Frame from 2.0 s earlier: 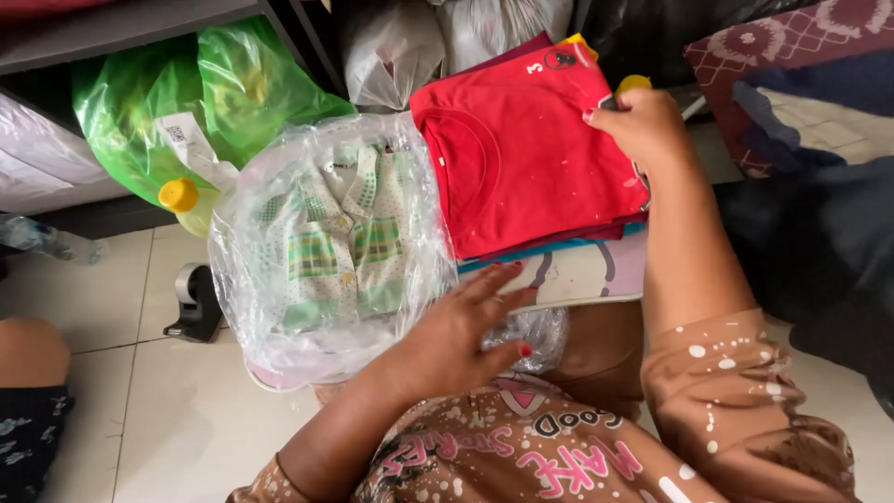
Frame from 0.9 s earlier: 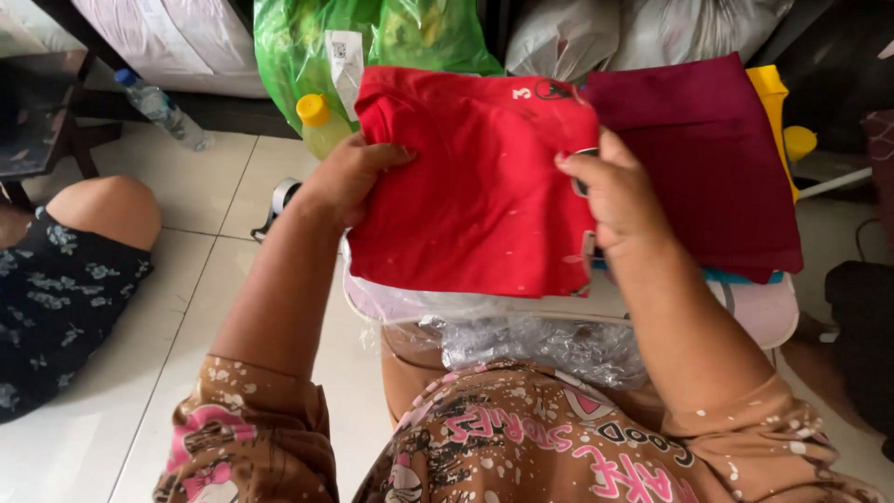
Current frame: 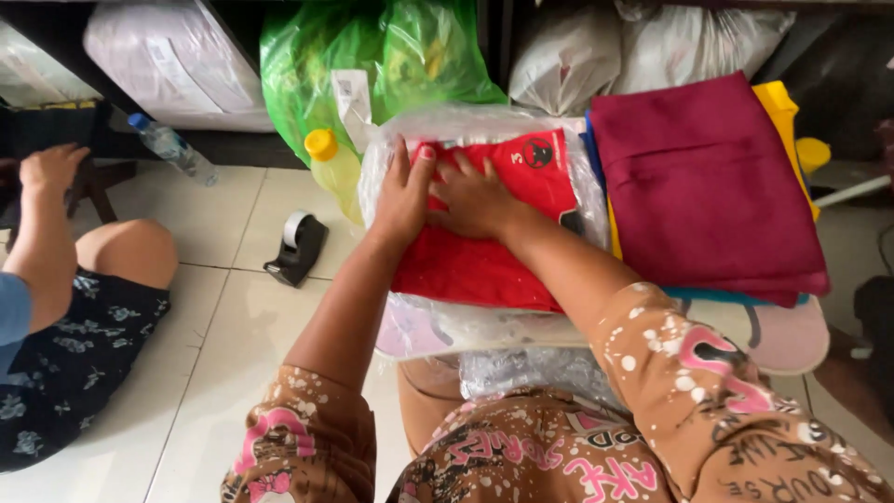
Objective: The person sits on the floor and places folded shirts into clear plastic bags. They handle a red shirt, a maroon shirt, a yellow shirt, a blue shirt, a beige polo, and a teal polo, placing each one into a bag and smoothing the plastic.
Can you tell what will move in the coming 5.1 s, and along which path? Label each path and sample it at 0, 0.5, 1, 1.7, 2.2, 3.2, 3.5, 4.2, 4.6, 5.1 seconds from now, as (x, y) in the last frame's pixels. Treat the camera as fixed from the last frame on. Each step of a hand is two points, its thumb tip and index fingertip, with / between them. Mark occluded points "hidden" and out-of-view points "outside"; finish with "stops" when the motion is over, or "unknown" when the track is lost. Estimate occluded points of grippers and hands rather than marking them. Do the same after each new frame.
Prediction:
red folded T-shirt: (486, 226) (507, 232) (483, 226) (475, 226) (481, 228) (492, 218) (482, 228) (481, 219) stops
clear plastic bag of folded clothes: (482, 224) (485, 228) (490, 227) (482, 230) (486, 238) (490, 228) (495, 233) (487, 235) (483, 245) (478, 218)
left hand: (432, 148)/(402, 138) (477, 275)/(450, 209) (568, 258)/(572, 211) (495, 343)/(489, 344) (488, 363)/(491, 362) (389, 250)/(377, 248) (411, 218)/(366, 149) (363, 162)/(380, 165) (460, 344)/(457, 323) (609, 323)/(614, 246)
right hand: (422, 217)/(432, 190) (519, 168)/(503, 163) (615, 144)/(604, 112) (504, 313)/(493, 291) (547, 327)/(546, 299) (466, 294)/(457, 292) (454, 198)/(447, 189) (537, 353)/(539, 352) (533, 372)/(528, 326) (711, 189)/(729, 148)

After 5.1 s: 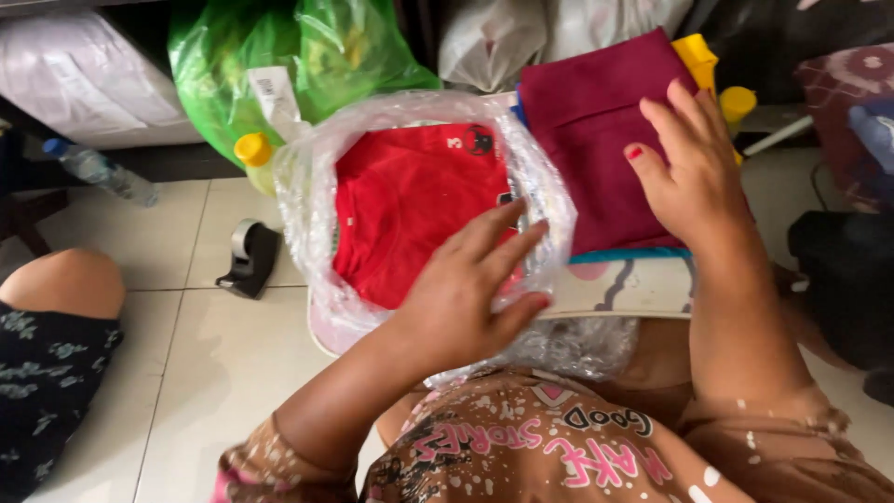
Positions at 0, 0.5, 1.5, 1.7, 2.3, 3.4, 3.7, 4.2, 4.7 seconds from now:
maroon folded shirt: (615, 147) (615, 147) (620, 135) (619, 135) (615, 113) (414, 183) (413, 193) (424, 214) (434, 211)
clear plastic bag of folded clothes: (422, 217) (422, 217) (422, 217) (422, 217) (422, 217) (422, 217) (422, 217) (422, 217) (414, 199)
left hand: (543, 297)/(539, 220) (526, 129)/(518, 140) (566, 166)/(557, 134) (566, 168)/(554, 134) (577, 161)/(551, 123) (357, 164)/(330, 149) (347, 201)/(332, 153) (453, 241)/(430, 193) (459, 242)/(440, 182)
right hand: (635, 149)/(647, 106) (601, 150)/(618, 111) (670, 129)/(695, 93) (668, 117)/(694, 105) (675, 72)/(666, 27) (457, 160)/(471, 132) (462, 191)/(481, 124) (347, 178)/(349, 153) (350, 96)/(325, 59)

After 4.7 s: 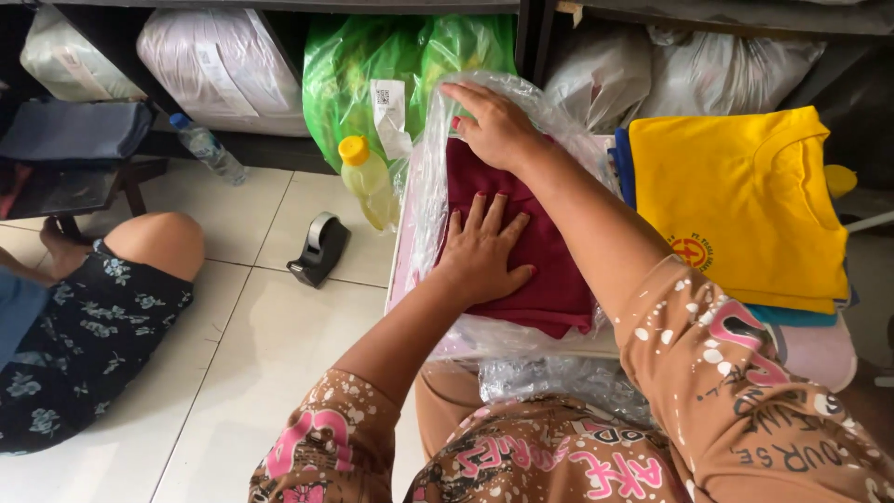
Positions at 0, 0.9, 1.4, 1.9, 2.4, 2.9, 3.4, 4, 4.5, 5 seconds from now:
maroon folded shirt: (517, 238) (504, 235) (496, 216) stops
yellow folded T-shirt: (738, 207) (738, 207) (738, 207) (731, 202) (739, 203) (736, 194) (707, 214) (668, 219) (471, 168) (523, 212)
clear plastic bag of folded clothes: (506, 224) (511, 235) (518, 228) (513, 232) (505, 240) (491, 243) stops
left hand: (528, 272)/(521, 212) (518, 335)/(525, 259) (427, 332)/(444, 305) (467, 356)/(496, 320) (466, 375)/(484, 328) (577, 368)/(583, 313) (735, 158)/(664, 157) (671, 213)/(678, 144) (369, 175)/(387, 124) (462, 212)/(441, 173)
right hand: (457, 119)/(443, 84) (588, 359)/(572, 352) (567, 378)/(577, 332) (651, 294)/(666, 235) (666, 287)/(683, 243) (705, 239)/(702, 223) (755, 248)/(729, 239) (784, 273)/(774, 239) (578, 183)/(574, 116) (568, 244)/(583, 186)

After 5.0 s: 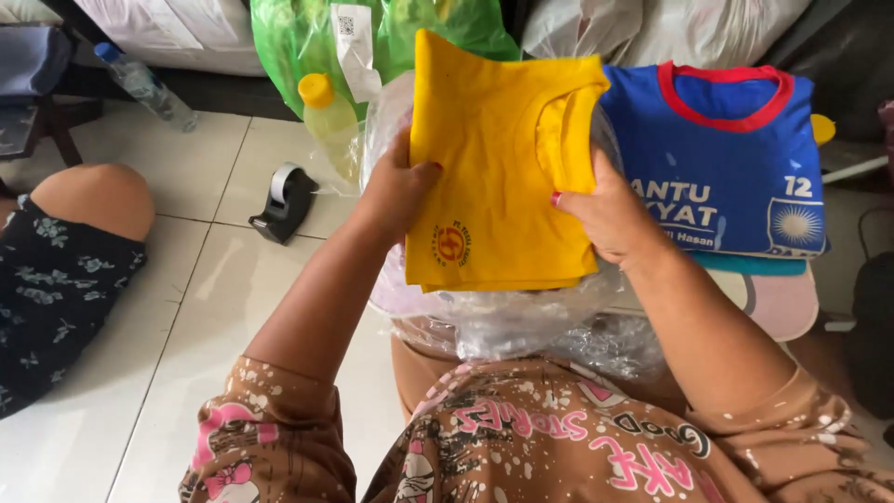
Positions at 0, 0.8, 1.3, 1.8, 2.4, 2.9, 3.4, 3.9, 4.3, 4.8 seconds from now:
yellow folded T-shirt: (503, 168) (497, 188) (496, 189) (493, 197) (481, 191) (481, 191) (480, 182) (476, 192) (458, 210) (473, 206)
clear plastic bag of folded clothes: (489, 300) (507, 173) (498, 186) (493, 184) (466, 191) (498, 206) (496, 184) (458, 184) (460, 186) (485, 218)
left hand: (438, 169)/(414, 125) (487, 130)/(481, 96) (382, 82)/(388, 51) (386, 200)/(307, 145) (337, 236)/(277, 188) (311, 257)/(276, 184) (515, 271)/(436, 140) (470, 175)/(418, 127) (416, 103)/(395, 112) (434, 251)/(440, 167)
right hand: (550, 201)/(566, 139) (545, 52)/(571, 10) (420, 173)/(424, 136) (436, 186)/(431, 145) (468, 260)/(442, 230) (679, 298)/(662, 290) (506, 150)/(518, 129) (544, 149)/(555, 77) (510, 270)/(524, 254) (620, 233)/(635, 223)

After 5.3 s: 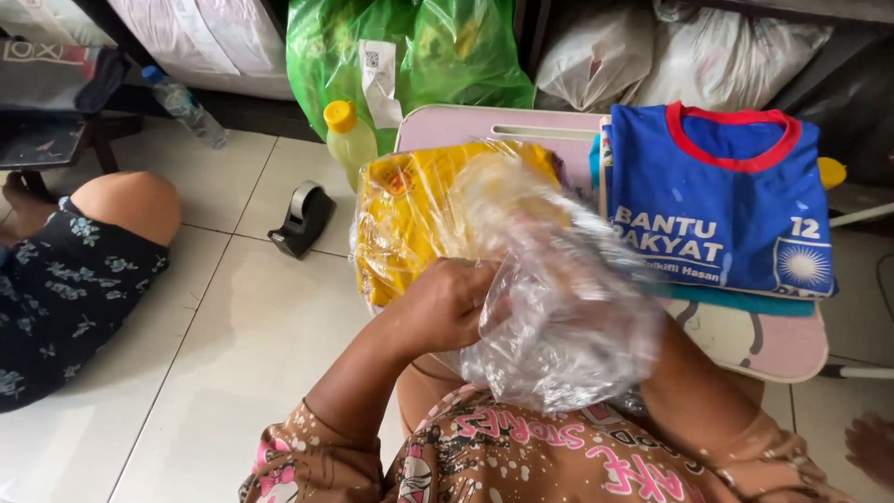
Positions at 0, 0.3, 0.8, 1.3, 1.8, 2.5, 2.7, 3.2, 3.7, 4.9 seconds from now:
yellow folded T-shirt: (447, 217) (465, 209) (452, 218) (456, 219) (464, 224) (464, 224) (470, 225) (458, 227) (466, 225) (462, 219)
left hand: (511, 303)/(495, 297) (460, 303)/(438, 219) (477, 272)/(457, 284) (495, 318)/(472, 240) (463, 247)/(437, 188) (483, 304)/(474, 223) (476, 287)/(453, 211) (474, 278)/(459, 227) (488, 312)/(473, 264) (351, 273)/(329, 246)
right hand: (581, 217)/(558, 186) (507, 298)/(495, 282) (559, 394)/(530, 266) (484, 240)/(486, 213) (486, 306)/(475, 254) (485, 322)/(491, 247) (489, 307)/(468, 233) (500, 292)/(498, 246) (481, 302)/(478, 242) (459, 329)/(458, 261)

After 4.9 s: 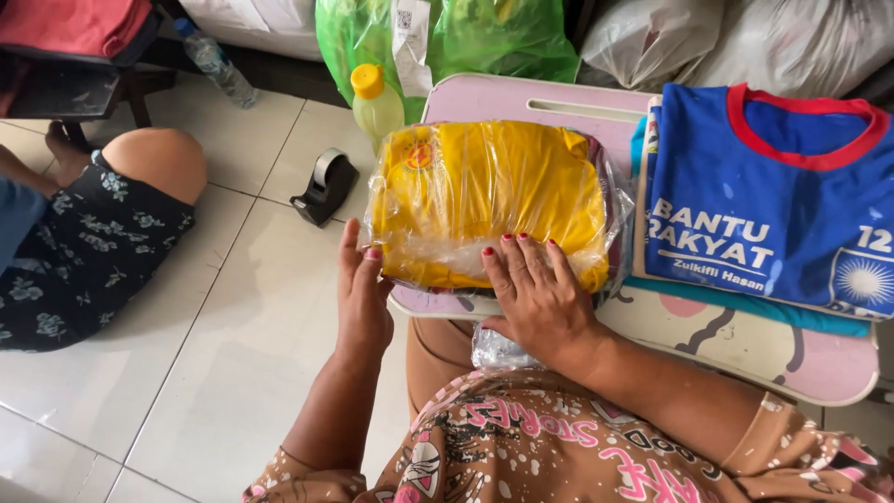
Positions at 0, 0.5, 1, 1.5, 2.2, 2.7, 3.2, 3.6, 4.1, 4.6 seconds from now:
yellow folded T-shirt: (492, 203) (528, 112) hidden hidden hidden hidden hidden hidden hidden hidden
clear plastic bag of folded clothes: (496, 207) (518, 123) (536, 125) (512, 153) (515, 146) (520, 140) (511, 148) (515, 154) (514, 138) (514, 138)
bunch of empty clear plastic bags: (503, 349) (503, 349) (503, 349) (503, 349) (503, 349) (503, 349) (503, 349) (503, 349) (614, 360) (587, 352)
left hand: (374, 252)/(353, 223) (403, 120)/(369, 75) (564, 212)/(514, 135) (543, 219)/(527, 158) (467, 246)/(467, 176) (475, 246)/(478, 172) (456, 256)/(406, 181) (522, 269)/(512, 205) (543, 364)/(558, 332) (540, 383)/(539, 360)
right hand: (481, 316)/(486, 247) (526, 209)/(551, 136) (623, 124)/(598, 119) (581, 157)/(608, 169) (527, 233)/(514, 184) (494, 208)/(484, 177) (532, 275)/(545, 235) (549, 284)/(585, 224) (577, 381)/(570, 369) (598, 384)/(597, 385)

